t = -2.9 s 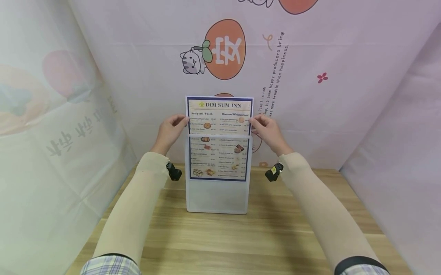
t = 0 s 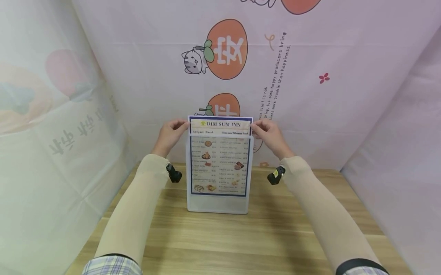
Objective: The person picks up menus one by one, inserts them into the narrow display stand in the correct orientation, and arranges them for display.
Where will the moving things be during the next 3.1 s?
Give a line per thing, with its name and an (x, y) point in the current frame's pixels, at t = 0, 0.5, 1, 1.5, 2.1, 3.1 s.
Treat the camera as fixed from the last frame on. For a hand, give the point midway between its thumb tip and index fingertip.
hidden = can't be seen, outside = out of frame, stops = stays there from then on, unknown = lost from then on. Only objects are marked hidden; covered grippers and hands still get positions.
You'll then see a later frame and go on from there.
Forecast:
blue-bordered dim sum menu sheet: (220, 159) (220, 164) (220, 166) (220, 166) (220, 167) (219, 172)

